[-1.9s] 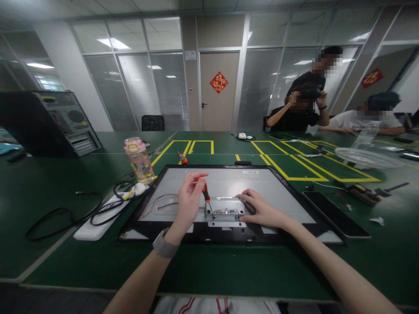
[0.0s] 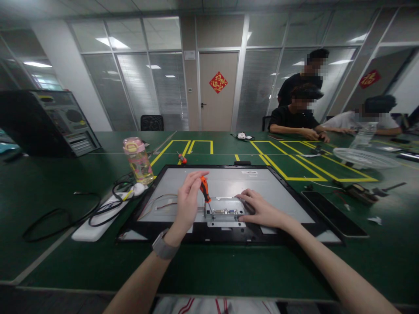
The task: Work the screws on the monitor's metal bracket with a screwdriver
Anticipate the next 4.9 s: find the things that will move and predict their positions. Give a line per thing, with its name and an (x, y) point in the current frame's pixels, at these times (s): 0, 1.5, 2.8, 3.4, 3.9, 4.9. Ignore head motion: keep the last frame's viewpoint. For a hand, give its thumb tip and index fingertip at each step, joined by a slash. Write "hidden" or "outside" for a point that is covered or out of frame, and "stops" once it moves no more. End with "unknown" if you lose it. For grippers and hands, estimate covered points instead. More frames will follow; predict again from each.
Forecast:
left hand: (187, 184)/(196, 180) (189, 186)/(193, 179) (192, 185)/(197, 183) (190, 185)/(196, 180) (190, 187)/(199, 182) (196, 188)/(198, 182)

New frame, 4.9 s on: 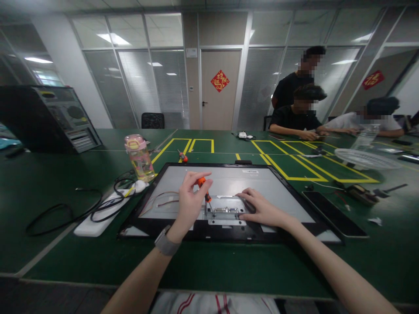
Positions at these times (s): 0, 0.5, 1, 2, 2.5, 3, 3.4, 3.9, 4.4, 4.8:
left hand: (198, 186)/(200, 180) (193, 185)/(198, 182) (202, 189)/(200, 185) (194, 184)/(198, 178) (198, 187)/(199, 182) (190, 183)/(197, 182) (193, 184)/(197, 180) (189, 184)/(198, 180) (194, 185)/(194, 180) (196, 184)/(196, 182)

